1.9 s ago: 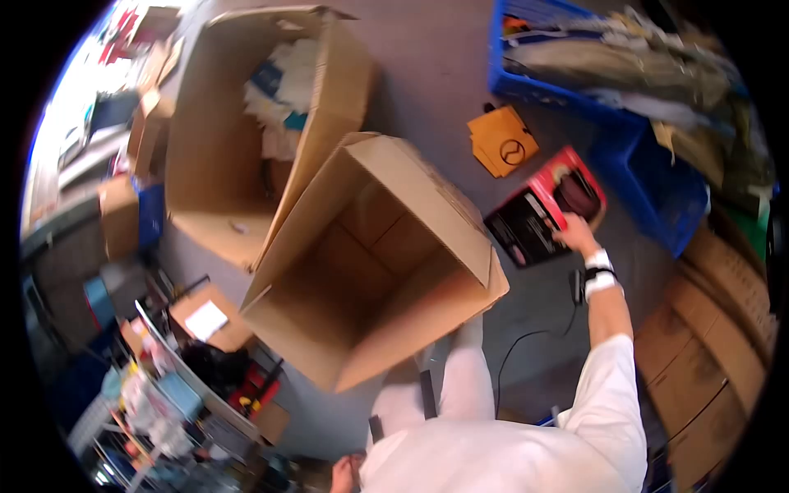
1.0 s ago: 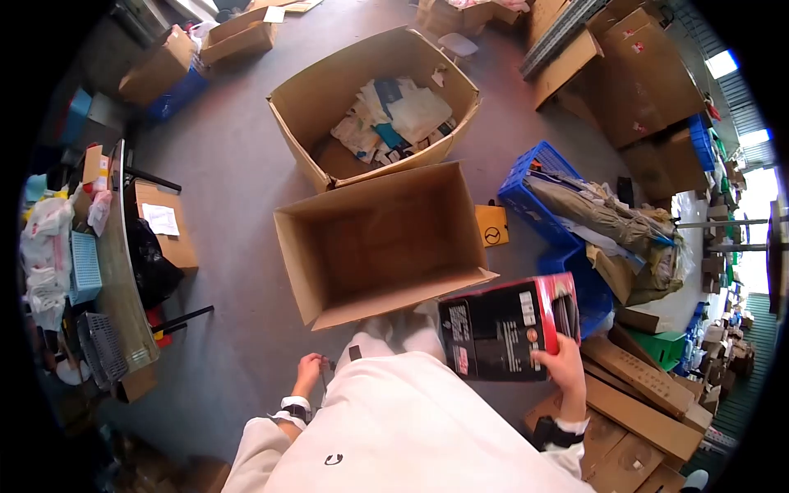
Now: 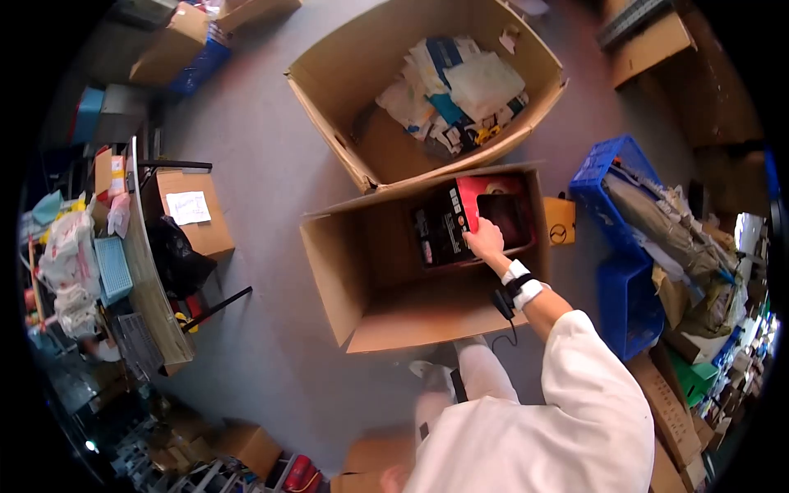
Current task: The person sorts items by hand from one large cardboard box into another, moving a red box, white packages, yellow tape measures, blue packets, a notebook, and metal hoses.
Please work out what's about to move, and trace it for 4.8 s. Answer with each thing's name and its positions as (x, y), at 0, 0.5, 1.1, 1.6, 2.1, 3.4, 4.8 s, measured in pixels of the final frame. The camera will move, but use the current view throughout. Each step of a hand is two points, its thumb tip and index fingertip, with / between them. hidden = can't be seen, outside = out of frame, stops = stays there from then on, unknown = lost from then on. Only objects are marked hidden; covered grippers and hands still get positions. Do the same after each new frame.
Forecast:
red and black product box: (472, 219) (525, 181) stops
narrow open cardboard box: (422, 259) (422, 259) (436, 251) (437, 252) (501, 221) (495, 231) (495, 231)
bunch of white packages with dark blue bands: (441, 58) (441, 58) (441, 58) (441, 58) (441, 58) (445, 60) (428, 115)
left hand: (398, 472)/(398, 468) (371, 441)/(373, 435) (254, 359)/(258, 354) (250, 360)/(255, 356) (258, 351)/(263, 350) (308, 155)/(304, 153) (323, 184)/(316, 174)
right hand: (465, 234)/(472, 228) (434, 270)/(434, 265) (444, 331)/(457, 321) (390, 359)/(409, 346) (427, 322)/(433, 312) (410, 76)/(427, 54) (432, 124)/(443, 126)

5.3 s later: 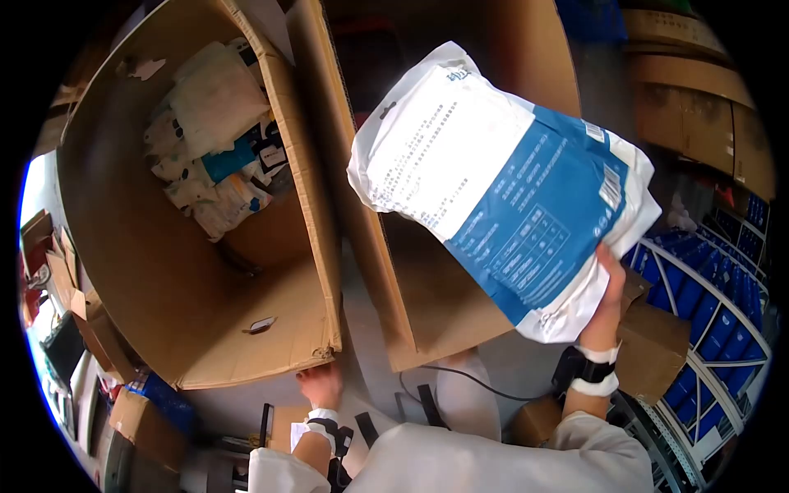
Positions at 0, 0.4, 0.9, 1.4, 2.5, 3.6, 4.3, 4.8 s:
bunch of white packages with dark blue bands: (505, 197) (504, 218) (380, 185) (380, 185) (380, 185) (380, 185) (380, 185) (374, 186)
plain white soft package: (219, 96) (219, 96) (219, 96) (219, 96) (208, 105) (299, 133) (442, 150) (427, 153)
left hand: (335, 363)/(314, 355) (338, 359)/(314, 356) (331, 367)/(309, 355) (327, 371)/(311, 365) (281, 389)/(278, 382) (308, 371)/(295, 370) (325, 369)/(306, 358) (325, 374)/(302, 374)
right hand: (603, 247)/(584, 225) (516, 252)/(519, 229) (405, 247)/(394, 227) (402, 180)/(411, 172) (218, 149)/(189, 124) (413, 176)/(427, 131) (461, 197)/(452, 162) (393, 194)/(385, 181)

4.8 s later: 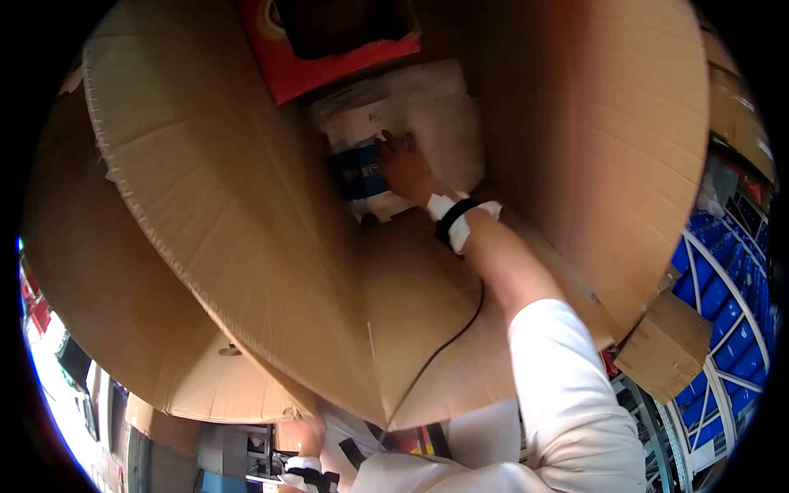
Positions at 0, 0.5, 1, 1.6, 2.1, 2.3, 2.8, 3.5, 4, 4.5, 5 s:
bunch of white packages with dark blue bands: (367, 154) (373, 153) (375, 150) (375, 150) (375, 150) (375, 150) (375, 150) (375, 150) (353, 161) (357, 150) hidden
plain white soft package: (143, 67) (143, 67) (143, 67) (143, 67) (130, 115) (72, 236) hidden (452, 134) (378, 144) stops
left hand: (314, 402)/(290, 398) (305, 417)/(302, 418) (321, 403)/(312, 401) (288, 398)/(273, 383) (262, 412)/(259, 403) (256, 403)/(252, 393) (300, 392)/(289, 378) (315, 395)/(288, 394) (325, 419)/(307, 415) (312, 425)/(304, 415) (306, 409)/(295, 404)
right hand: (391, 169)/(379, 151) (385, 126)/(385, 109) (403, 136)/(399, 105) (125, 156)/(139, 112) (146, 127)/(155, 109) (93, 219)/(101, 201) unknown

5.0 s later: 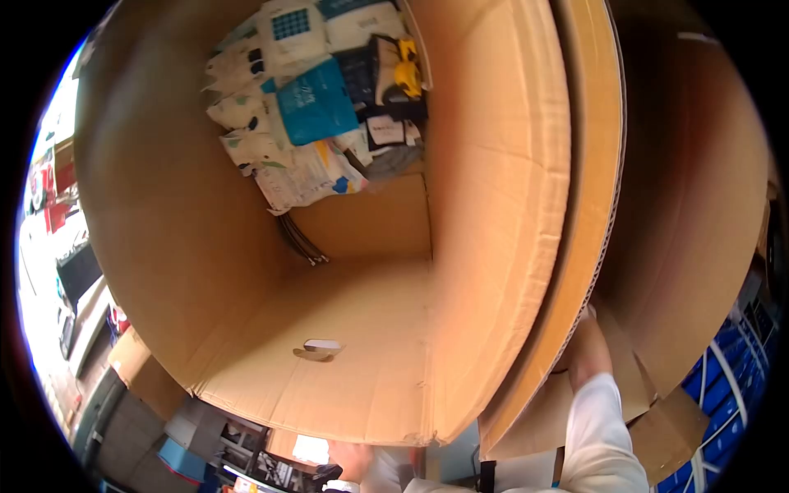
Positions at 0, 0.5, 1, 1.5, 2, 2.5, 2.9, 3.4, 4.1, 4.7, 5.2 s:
white and teal packet: (311, 105) (311, 105) (330, 98) (259, 263) (628, 378) (566, 232) stops
bunch of white packets with green spots: (250, 133) (250, 133) (250, 133) (250, 133) (250, 133) (250, 133) (250, 133) (250, 133) (290, 192) (277, 190) (281, 189)
left hand: (367, 430)/(351, 422) (355, 418)/(336, 402) (342, 422)/(330, 405) (335, 413)/(324, 397) (391, 419)/(376, 401) (397, 417)/(371, 403) (380, 419)/(355, 406) (343, 416)/(330, 399) (343, 418)/(334, 404) (358, 421)/(348, 408) (339, 421)/(334, 409)
right hand: (519, 213)/(531, 200) (43, 276)/(39, 207) (311, 145)/(295, 118) (222, 259)/(226, 245) (700, 458)/(723, 405) (552, 298)/(552, 289) (265, 339)/(281, 320) (265, 192)/(265, 154) (299, 188)/(290, 169) (288, 182)/(280, 169) (293, 189)/(294, 167)

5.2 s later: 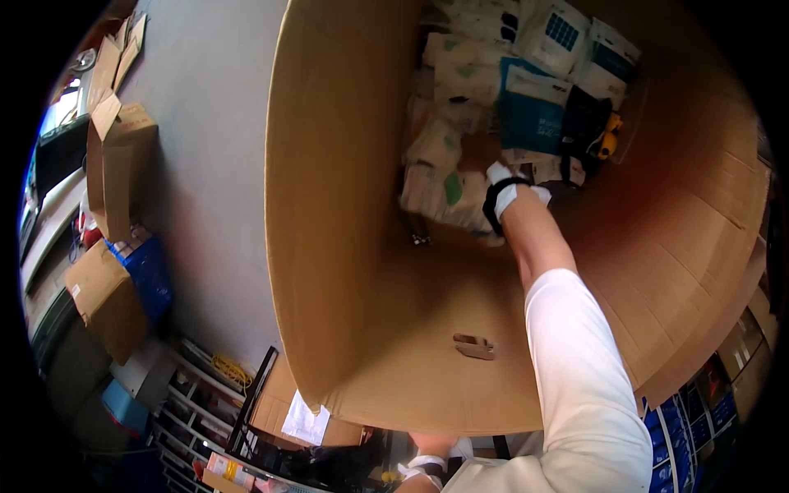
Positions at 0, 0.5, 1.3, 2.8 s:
bunch of white packets with green spots: (444, 158) (445, 113) (440, 162) (614, 286)
left hand: (460, 416)/(445, 404) (449, 412)/(434, 401) (445, 411)/(428, 402) (496, 415)/(481, 408)
right hand: (465, 168)/(467, 144) (467, 103)/(472, 47) (453, 171)/(465, 152) (615, 293)/(618, 275)

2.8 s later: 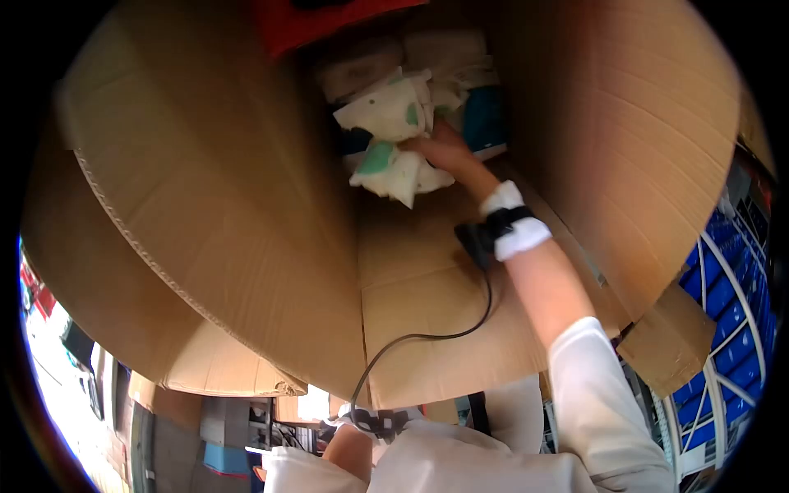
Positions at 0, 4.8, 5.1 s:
bunch of teal and white packets: hidden (127, 187) (104, 316)
left hand: (357, 366)/(339, 360) (266, 378)/(264, 368) (256, 374)/(253, 361)
right hand: (401, 146)/(420, 112) (127, 194)/(114, 187) (98, 323)/(92, 283)

